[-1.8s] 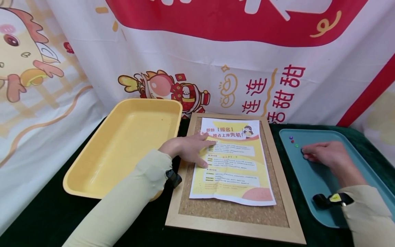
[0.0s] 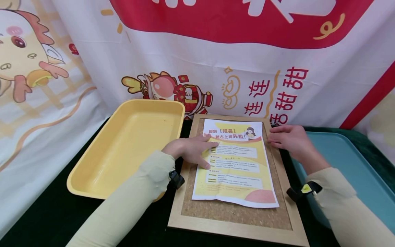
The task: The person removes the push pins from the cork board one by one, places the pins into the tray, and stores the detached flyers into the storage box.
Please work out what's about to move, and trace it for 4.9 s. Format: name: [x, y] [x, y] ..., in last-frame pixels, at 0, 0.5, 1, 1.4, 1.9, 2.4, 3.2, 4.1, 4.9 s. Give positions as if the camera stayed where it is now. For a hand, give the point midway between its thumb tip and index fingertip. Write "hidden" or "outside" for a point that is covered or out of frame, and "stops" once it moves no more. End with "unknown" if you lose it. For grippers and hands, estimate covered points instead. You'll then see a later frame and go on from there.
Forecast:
yellow and white printed flyer: [234, 161] [234, 161] [234, 161] [235, 161] [235, 159] [234, 156] [233, 143] [202, 129] [159, 136]
right hand: [266, 133] [260, 132] [259, 133] [259, 133] [259, 133] [260, 132] [259, 122] [236, 107] [196, 111]

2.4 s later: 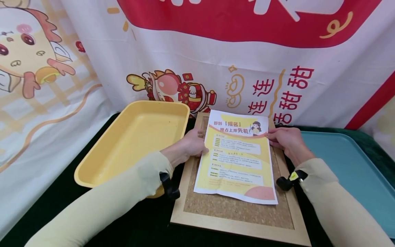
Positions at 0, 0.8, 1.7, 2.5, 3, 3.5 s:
yellow and white printed flyer: [237, 155] [237, 141] [205, 128] [162, 134] [148, 141] hidden
left hand: [204, 140] [200, 133] [169, 124] [131, 126] [120, 129] unknown
right hand: [263, 132] [263, 121] [239, 106] [200, 110] [187, 114] unknown

